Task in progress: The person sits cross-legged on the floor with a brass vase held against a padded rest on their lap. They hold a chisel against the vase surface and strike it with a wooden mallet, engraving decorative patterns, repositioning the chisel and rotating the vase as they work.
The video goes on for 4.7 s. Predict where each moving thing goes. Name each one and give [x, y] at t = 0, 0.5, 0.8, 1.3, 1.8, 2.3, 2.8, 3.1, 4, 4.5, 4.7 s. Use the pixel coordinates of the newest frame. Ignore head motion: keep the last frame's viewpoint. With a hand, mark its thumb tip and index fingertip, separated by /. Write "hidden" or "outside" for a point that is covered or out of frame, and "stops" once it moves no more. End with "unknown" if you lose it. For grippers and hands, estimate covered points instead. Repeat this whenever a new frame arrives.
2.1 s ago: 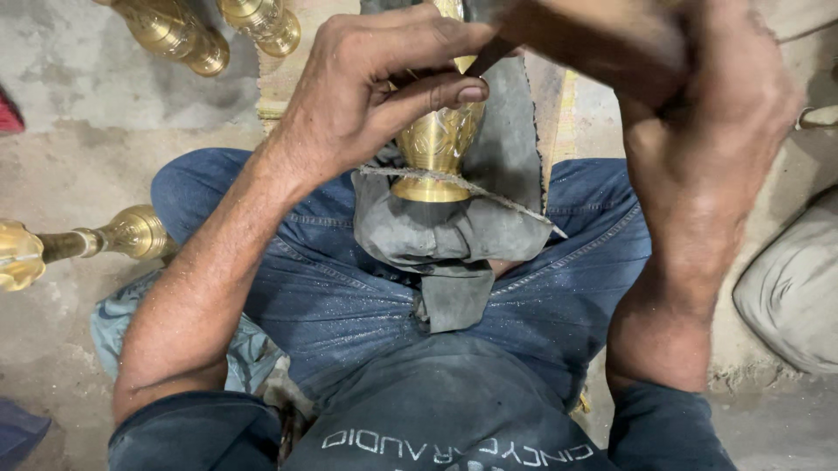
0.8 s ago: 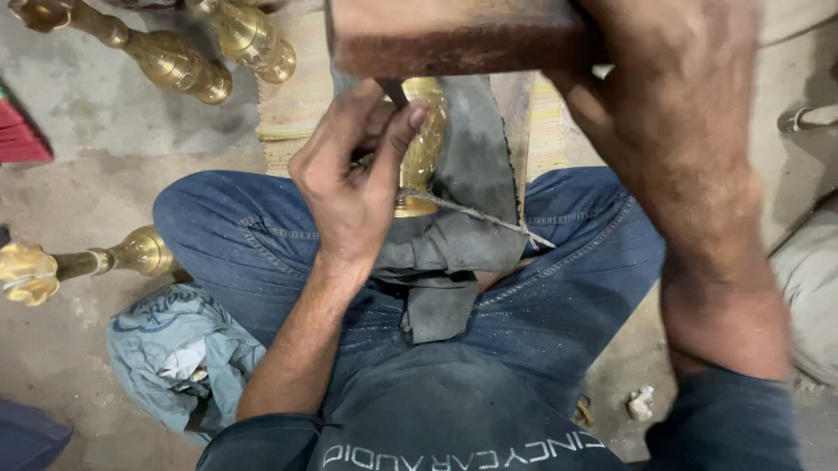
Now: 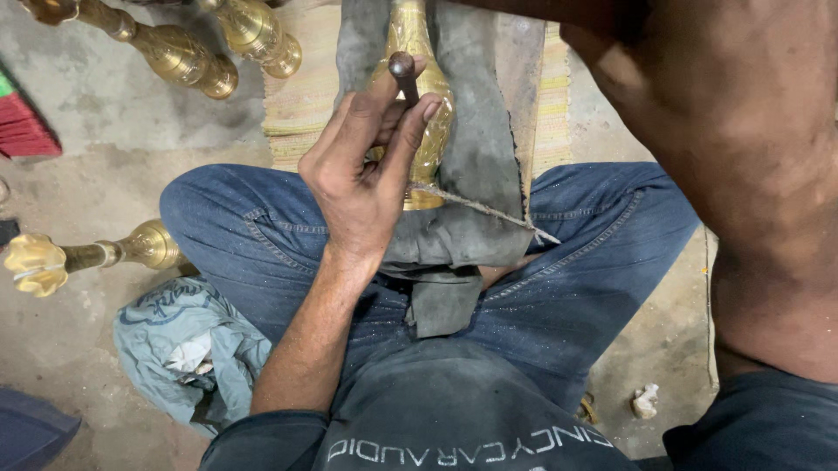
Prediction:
dark metal chisel: [411, 96] [413, 94] [417, 94] [421, 91] [424, 91] [430, 94] [433, 89] [435, 93] [437, 104] [434, 99] [407, 103]
wooden block mallet: [589, 10] [604, 19] [520, 36] [517, 32] [582, 29] [522, 35] [542, 31] [594, 33] [533, 50] [541, 51] [561, 56]
left hand: [428, 106]/[402, 77] [429, 106]/[405, 70] [431, 107]/[404, 71] [436, 108]/[410, 65] [439, 111]/[414, 66] [442, 112]/[424, 70] [444, 113]/[426, 62] [447, 113]/[426, 68] [447, 122]/[430, 77] [443, 124]/[436, 77] [419, 120]/[414, 74]
right hand: [599, 42]/[624, 39] [580, 33]/[600, 41] [579, 49]/[596, 37] [569, 60]/[574, 41] [591, 23]/[583, 8] [598, 50]/[594, 32] [591, 53]/[597, 29] [581, 57]/[581, 29] [581, 74]/[592, 25] [571, 68]/[592, 38] [574, 79]/[598, 51]

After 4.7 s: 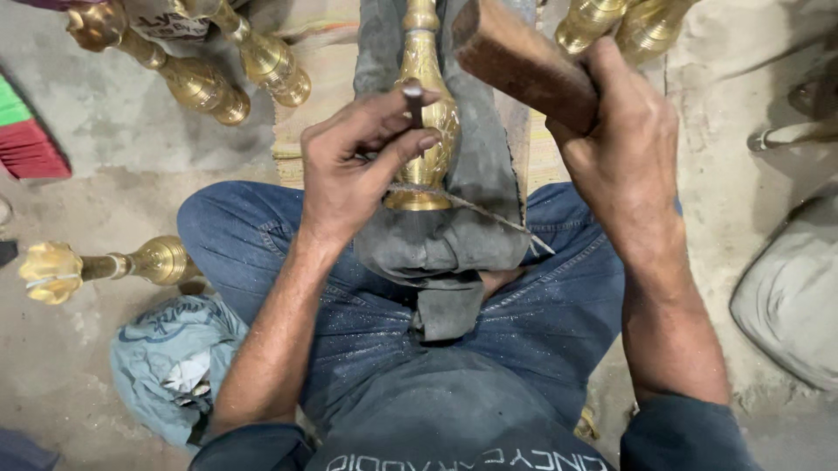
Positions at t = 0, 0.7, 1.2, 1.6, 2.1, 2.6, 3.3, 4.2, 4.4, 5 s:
dark metal chisel: [416, 120] [449, 138] [452, 139] [453, 137] [455, 138] [451, 144] [456, 145] [447, 152] [447, 155] [457, 152]
wooden block mallet: [550, 81] [539, 94] [550, 79] [595, 61] [549, 106] [552, 119] [601, 97] [549, 134] [548, 135] [548, 124]
left hand: [427, 136]/[423, 95] [453, 157]/[455, 132] [456, 162]/[458, 129] [455, 162]/[462, 115] [456, 164]/[456, 127] [454, 164]/[461, 122] [456, 167]/[464, 126] [455, 175]/[460, 140] stops
right hand: [562, 102]/[582, 77] [550, 108]/[566, 76] [559, 99]/[579, 80] [559, 112]/[588, 63] [572, 116]/[592, 92] [567, 121]/[591, 84] [563, 133]/[600, 88] [574, 135]/[593, 105] [574, 134]/[597, 102] [573, 136]/[584, 124]

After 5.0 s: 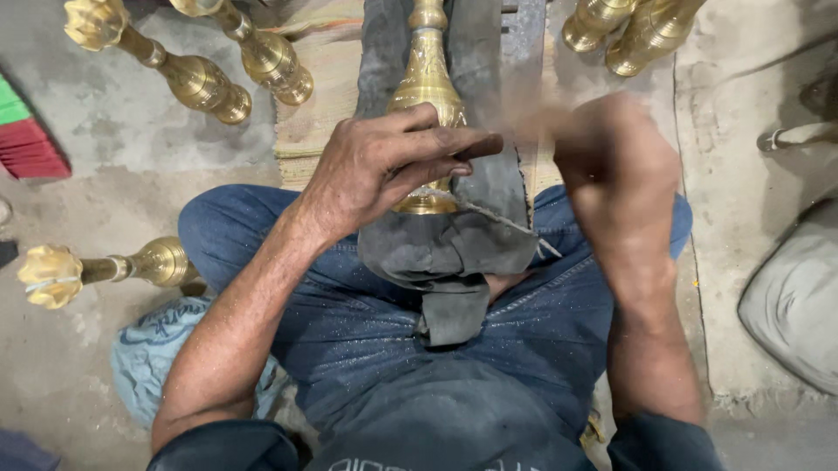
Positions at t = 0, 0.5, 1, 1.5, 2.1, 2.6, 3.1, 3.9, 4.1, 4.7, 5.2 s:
dark metal chisel: [463, 153] [446, 146] [454, 132] [454, 139] [458, 137] [459, 139] [461, 137] [464, 138] [467, 138] [456, 122] [455, 129]
wooden block mallet: [557, 124] [555, 130] [543, 118] [606, 89] [572, 115] [595, 109] [568, 126] [565, 128] [594, 119] [603, 117] [711, 105]
left hand: [457, 177]/[471, 145] [450, 164]/[458, 137] [455, 159]/[461, 113] [451, 164]/[455, 114] [457, 164]/[462, 118] [462, 162]/[467, 122] [463, 160]/[475, 111] [464, 160]/[474, 118] [462, 163]/[475, 121] [459, 152]/[473, 114] [454, 153]/[462, 107]
right hand: [582, 136]/[594, 125] [571, 142]/[587, 120] [562, 152]/[569, 115] [581, 128]/[600, 91] [586, 133]/[595, 108] [574, 130]/[596, 92] [576, 131]/[604, 103] [579, 128]/[602, 116] [575, 133]/[603, 123] [591, 147]/[617, 126] [596, 116]/[620, 108]

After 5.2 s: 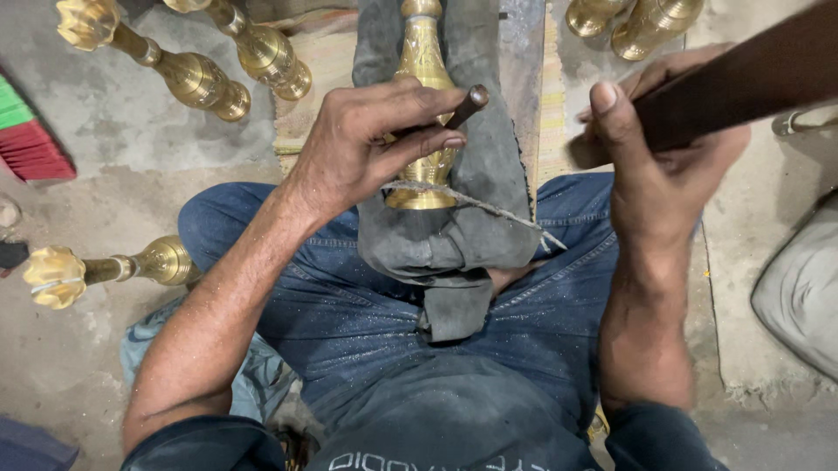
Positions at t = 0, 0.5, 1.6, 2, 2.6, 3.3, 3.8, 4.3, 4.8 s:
dark metal chisel: [453, 122] [457, 120] [460, 122] [459, 123] [461, 127] [374, 129] [412, 122] [428, 126] [430, 120]
wooden block mallet: [720, 89] [626, 76] [596, 96] [587, 101] [584, 106] [452, 79] [460, 68] [515, 77] [524, 62]
engraved brass vase: [422, 85] [422, 85] [422, 85] [422, 85] [422, 85] [422, 102] [433, 94] [426, 106] [426, 106]
left hand: [453, 146]/[460, 98] [456, 146]/[465, 98] [460, 145]/[469, 99] [460, 146]/[469, 101] [455, 149]/[467, 106] [397, 142]/[381, 112] [432, 136]/[412, 95] [437, 140]/[426, 115] [442, 136]/[426, 98]
right hand: [599, 104]/[624, 95] [596, 110]/[613, 93] [599, 115]/[619, 87] [587, 117]/[625, 92] [582, 118]/[610, 99] [427, 144]/[465, 47] [446, 130]/[471, 51] [515, 80]/[526, 31] [561, 55]/[573, 32]

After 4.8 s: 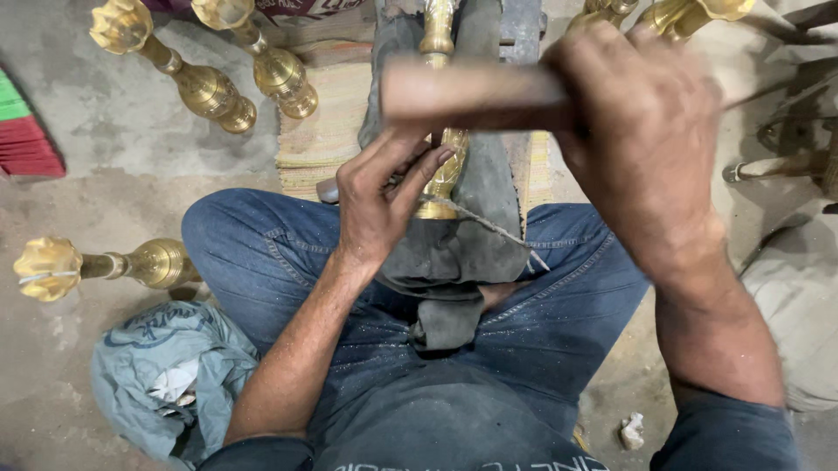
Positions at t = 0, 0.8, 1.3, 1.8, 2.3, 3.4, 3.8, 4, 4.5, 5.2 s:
dark metal chisel: [435, 143] [436, 144] [439, 147] [438, 146] [438, 142] [437, 151] [437, 149] [434, 148] [434, 160] [431, 156]
wooden block mallet: [524, 97] [535, 94] [548, 111] [558, 109] [540, 102] [544, 114] [535, 95] [543, 97] [558, 117] [560, 113]
left hand: [445, 158]/[433, 123] [440, 160]/[434, 123] [445, 164]/[431, 141] [445, 161]/[437, 132] [442, 162]/[433, 131] [444, 168]/[438, 141] stops
right hand: [554, 95]/[567, 76] [542, 108]/[566, 85] [554, 107]/[571, 83] [565, 110]/[579, 86] [548, 109]/[569, 87] [556, 114]/[567, 79] [554, 110]/[566, 81] [560, 107]/[573, 82] [562, 117]/[570, 89] [563, 114]/[572, 82]

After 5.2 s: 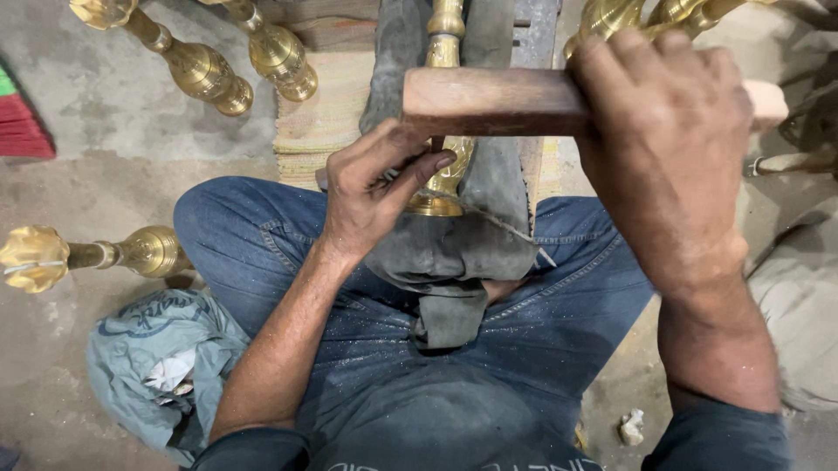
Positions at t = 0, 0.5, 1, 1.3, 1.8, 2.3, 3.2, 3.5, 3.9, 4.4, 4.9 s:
dark metal chisel: [436, 147] [436, 147] [433, 151] [420, 170] [298, 168] [375, 139] [375, 136] [369, 134] [370, 123] [440, 59] [458, 54]
wooden block mallet: [576, 103] [559, 87] [536, 111] [537, 123] [461, 95] [462, 84] [523, 53] [476, 73] [462, 85] [494, 47] outside
left hand: [445, 163]/[439, 129] [445, 165]/[439, 130] [441, 168]/[440, 140] [428, 176]/[433, 153] [306, 165]/[286, 136] [391, 149]/[374, 112] [391, 144]/[375, 103] [387, 142]/[369, 102] [388, 134]/[373, 94] [452, 75]/[448, 32] [467, 74]/[462, 41]
right hand: [579, 105]/[592, 70] [582, 108]/[594, 81] [580, 120]/[588, 94] [576, 119]/[581, 101] [437, 146]/[484, 66] [438, 145]/[470, 60] [491, 92]/[518, 77] [443, 114]/[473, 63] [431, 150]/[466, 62] [477, 109]/[501, 68] [532, 34]/outside

